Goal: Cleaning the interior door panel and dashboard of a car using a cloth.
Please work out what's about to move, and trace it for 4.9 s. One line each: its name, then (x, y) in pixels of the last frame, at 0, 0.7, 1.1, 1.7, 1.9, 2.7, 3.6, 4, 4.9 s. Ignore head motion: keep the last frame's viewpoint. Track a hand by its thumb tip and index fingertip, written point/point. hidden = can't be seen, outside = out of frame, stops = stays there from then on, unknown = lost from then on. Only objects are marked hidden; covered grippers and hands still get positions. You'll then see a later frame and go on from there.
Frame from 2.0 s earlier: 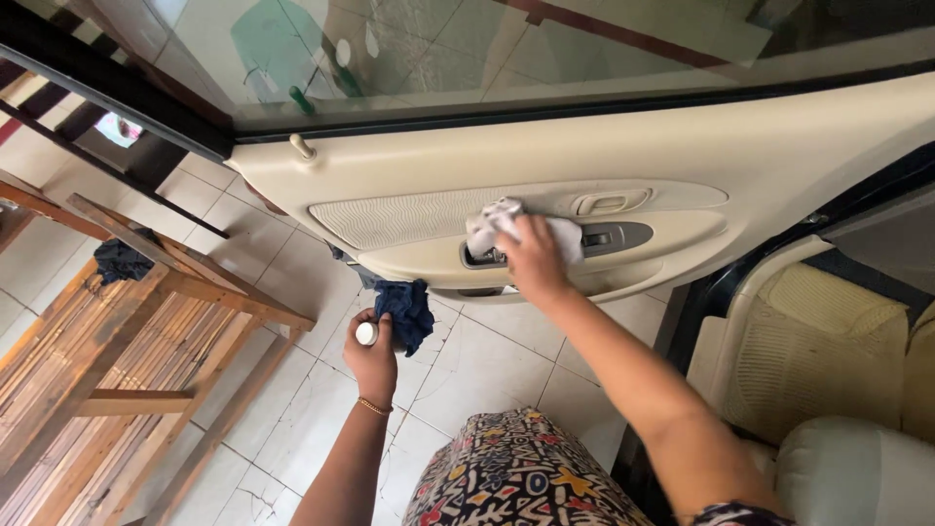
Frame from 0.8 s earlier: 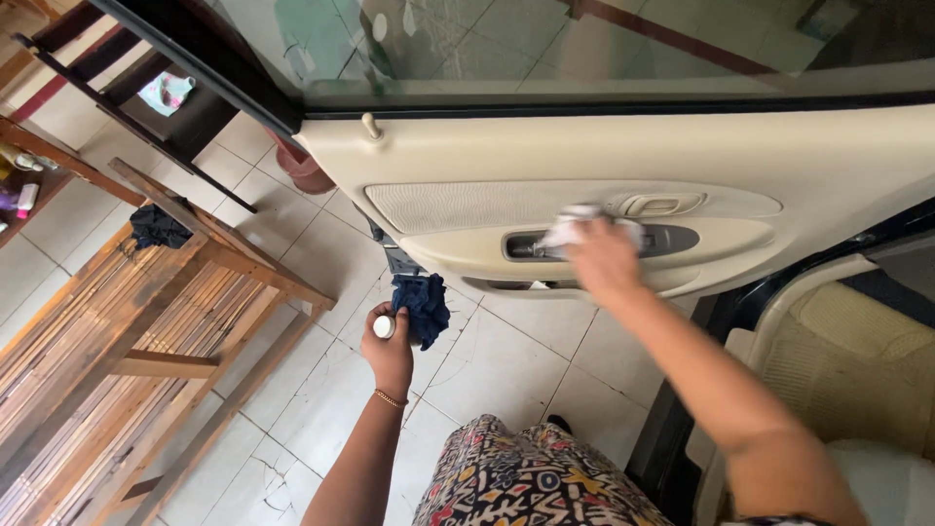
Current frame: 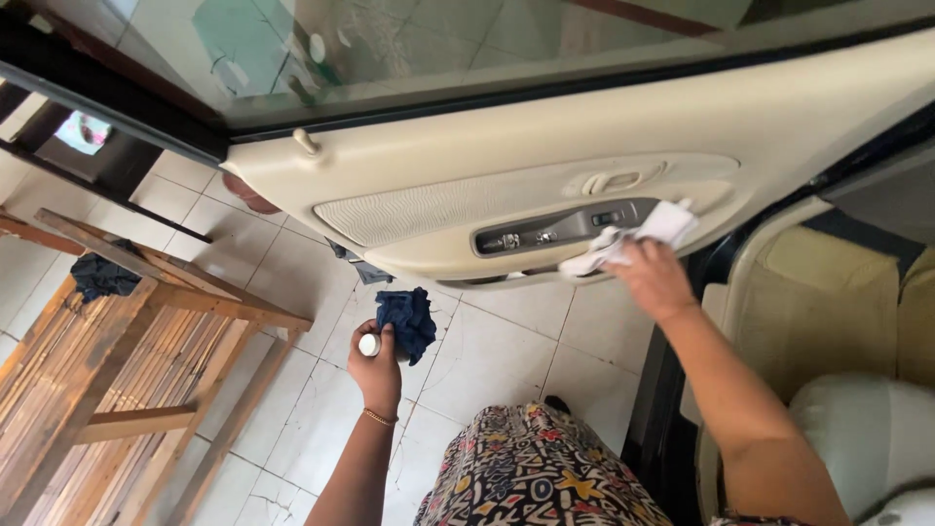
white cloth: (636, 238) (597, 232) (750, 215) (575, 292) (615, 279) (647, 261) (602, 271) (660, 254) (724, 270)
dark blue cloth: (406, 321) (451, 318) (478, 310) (486, 311) (481, 312) (481, 312) (502, 311) (542, 297) (597, 270)
small bottle with white cap: (370, 345) (416, 337) (445, 327) (454, 324) (450, 323) (451, 322) (470, 324) (512, 305) hidden
left hand: (388, 325)/(379, 324) (435, 321)/(425, 320) (460, 312)/(450, 312) (468, 311)/(458, 309) (464, 311)/(455, 309) (464, 313)/(454, 311) (485, 313)/(475, 311) (527, 294)/(515, 292) (589, 262)/(574, 257)
right hand: (621, 273)/(599, 265) (607, 248)/(611, 247) (728, 246)/(750, 205) (593, 278)/(587, 270) (609, 262)/(608, 265) (577, 247)/(584, 229) (581, 283)/(569, 275) (655, 281)/(642, 259) (720, 287)/(729, 259)

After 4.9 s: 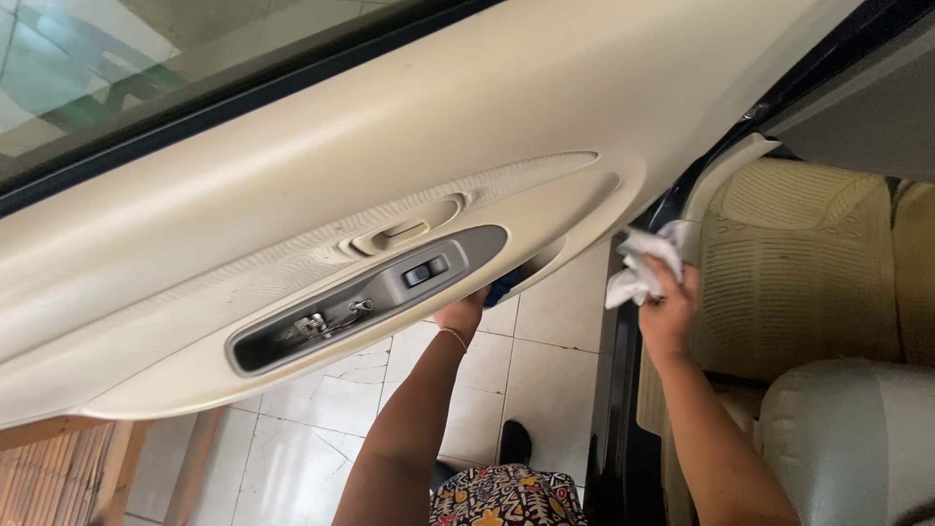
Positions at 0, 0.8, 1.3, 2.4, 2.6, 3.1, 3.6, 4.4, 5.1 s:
white cloth: (647, 266) (627, 294) (597, 311) (550, 310) (546, 308) (554, 315) (544, 316) (524, 318) (526, 320)
left hand: (490, 280)/(475, 273) (464, 294)/(458, 291) (413, 306)/(410, 297) (422, 299)/(416, 293) (427, 292)/(421, 285) (422, 298)/(414, 290) (403, 315)/(393, 315) (414, 331)/(414, 315) (422, 312)/(421, 298)
right hand: (647, 287)/(649, 254) (635, 315)/(632, 284) (613, 331)/(602, 299) (567, 328)/(550, 297) (561, 327)/(548, 294) (564, 335)/(550, 303) (557, 336)/(542, 304) (540, 338)/(522, 307) (544, 338)/(526, 306)

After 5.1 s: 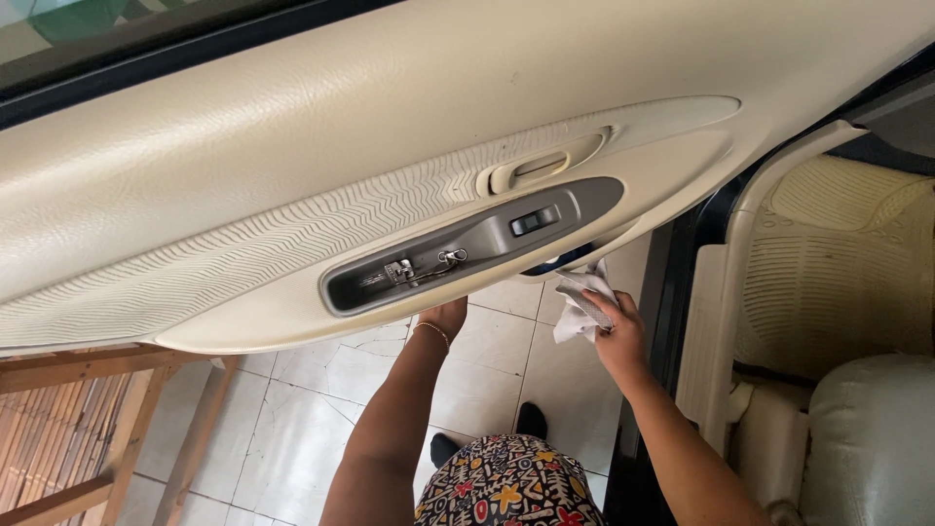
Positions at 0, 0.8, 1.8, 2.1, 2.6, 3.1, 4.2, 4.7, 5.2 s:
white cloth: (581, 302) (584, 313) (553, 269) (576, 283) (572, 285) (586, 289) (553, 289) (525, 284) (501, 279)
thin black stick and crumpled tissue: hidden hidden (431, 312) (449, 303) (475, 289) (474, 285) hidden (363, 348) (341, 343)
left hand: (462, 288)/(461, 274) (459, 277)/(456, 257) (417, 305)/(416, 304) (459, 284)/(456, 278) (470, 270)/(469, 261) (472, 266)/(472, 255) (439, 279)/(437, 265) (353, 324)/(358, 323) (330, 321)/(333, 319)
right hand: (598, 323)/(585, 288) (595, 334)/(586, 298) (546, 268)/(565, 243) (599, 301)/(608, 278) (600, 307)/(604, 279) (599, 307)/(601, 279) (565, 304)/(564, 276) (477, 261)/(489, 238) (439, 255)/(449, 235)

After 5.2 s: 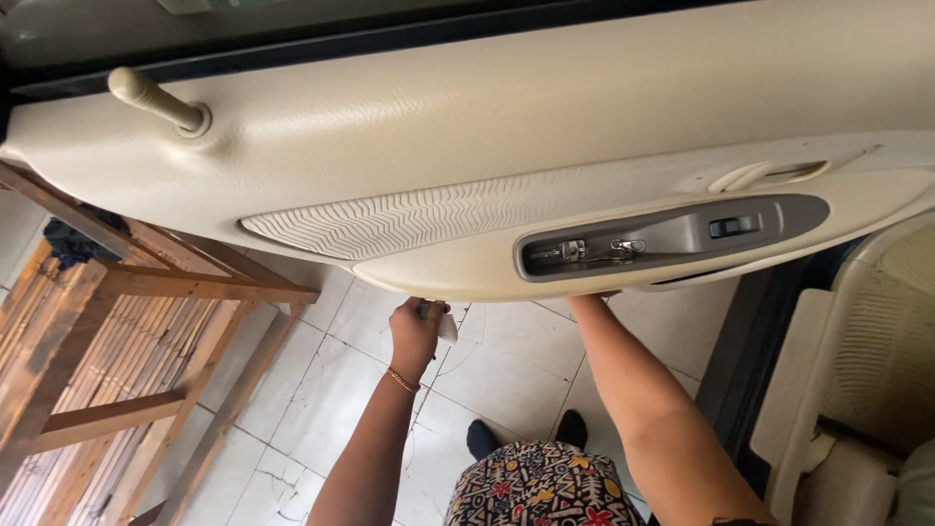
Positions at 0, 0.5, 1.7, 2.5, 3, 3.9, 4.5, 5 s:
white cloth: (605, 295) hidden (449, 328) (427, 314) (290, 290) (424, 316) (374, 278) (312, 247)
thin black stick and crumpled tissue: (444, 326) (437, 337) (354, 389) (288, 446) (289, 424) (302, 403) (271, 421) (274, 421)
left hand: (439, 301)/(439, 301) (434, 309)/(435, 311) (355, 359)/(351, 336) (282, 418)/(283, 392) (279, 395)/(282, 371) (293, 372)/(296, 345) (263, 388)/(266, 361) (263, 393)/(267, 365)
right hand: (546, 258)/(558, 240) (540, 270)/(552, 254) (478, 327)/(486, 298) (420, 336)/(402, 311) (318, 328)/(289, 295) (462, 318)/(440, 296) (336, 322)/(320, 292) (273, 278)/(227, 238)

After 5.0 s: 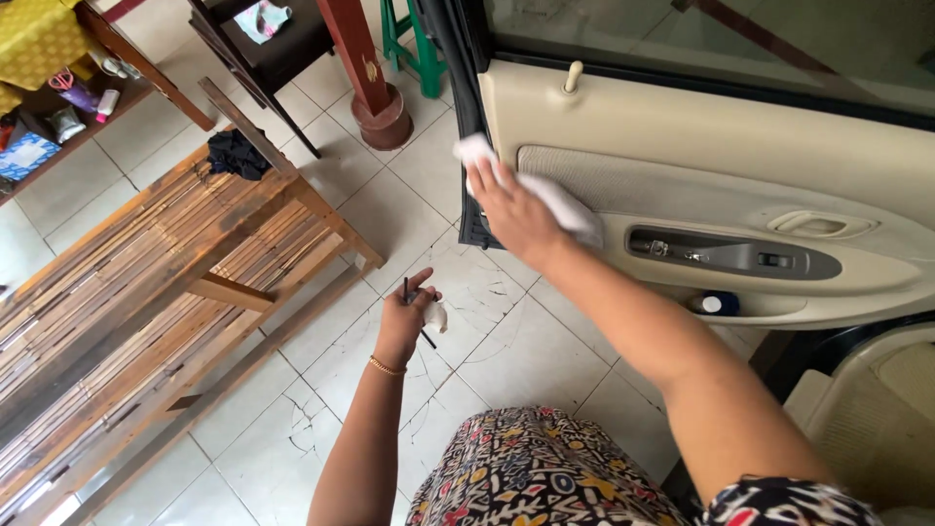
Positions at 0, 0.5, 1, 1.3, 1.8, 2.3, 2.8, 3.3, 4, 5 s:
white cloth: (529, 193) (538, 276) (660, 318) (555, 299) (678, 335) (706, 355) (612, 331) (741, 358) (802, 358) (703, 344)
thin black stick and crumpled tissue: (428, 316) (425, 339) (449, 334) (496, 336) (534, 332) (549, 337) (541, 335) (551, 340) (601, 344) (622, 339)
left hand: (430, 292)/(432, 275) (428, 312)/(431, 295) (460, 313)/(463, 300) (510, 316)/(512, 303) (549, 314)/(553, 302) (564, 320)/(570, 306) (557, 318)/(564, 308) (567, 323)/(574, 311) (613, 326)/(620, 309) (634, 322)/(640, 307)
right hand: (493, 207)/(479, 171) (527, 290)/(521, 269) (657, 348)/(654, 333) (561, 318)/(543, 297) (673, 357)/(667, 340) (704, 359)/(722, 360) (637, 340)/(636, 333) (759, 352)/(772, 346) (789, 351)/(820, 348) (799, 356)/(800, 345)

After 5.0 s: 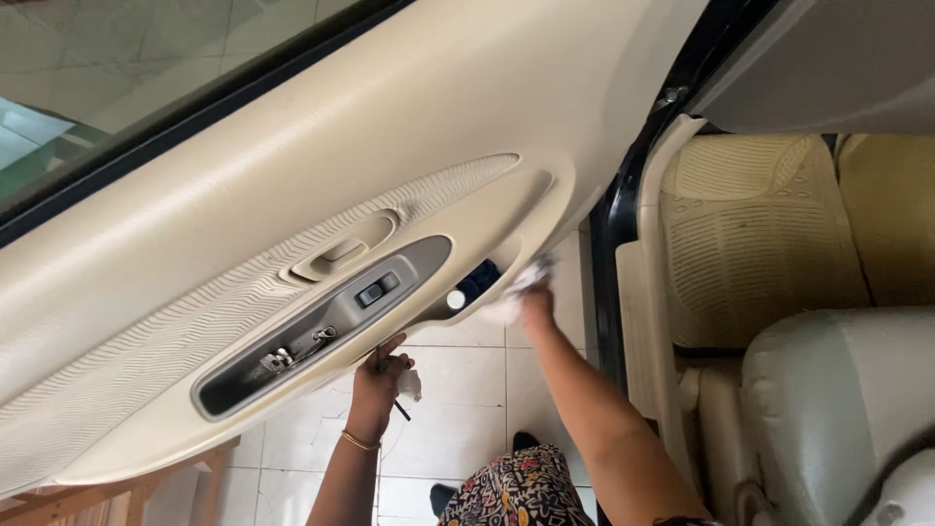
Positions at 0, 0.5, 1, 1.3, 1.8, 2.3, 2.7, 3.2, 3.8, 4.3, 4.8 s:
white cloth: (522, 288) (627, 170) (593, 227) (627, 185) (591, 215) (601, 182) (649, 128) (626, 158) (625, 175) (611, 192) (547, 250)
thin black stick and crumpled tissue: (405, 386) (395, 388) (395, 385) (398, 386) (398, 393) (400, 373) (400, 354) (393, 347) hidden hidden hidden
left hand: (404, 361)/(401, 339) (391, 363)/(394, 343) (394, 358)/(395, 339) (394, 360)/(392, 339) (395, 366)/(398, 346) (391, 349)/(394, 330) (380, 328)/(385, 328) (331, 316)/(342, 303) (303, 328)/(330, 298) (308, 331)/(335, 303) (329, 325)/(344, 313)
right hand: (591, 240)/(587, 229) (617, 186)/(636, 158) (601, 218)/(601, 205) (632, 191)/(634, 174) (604, 198)/(609, 185) (588, 201)/(607, 179) (628, 160)/(658, 118) (614, 181)/(642, 143) (615, 200)/(629, 176) (589, 221)/(614, 186) (549, 270)/(551, 236)

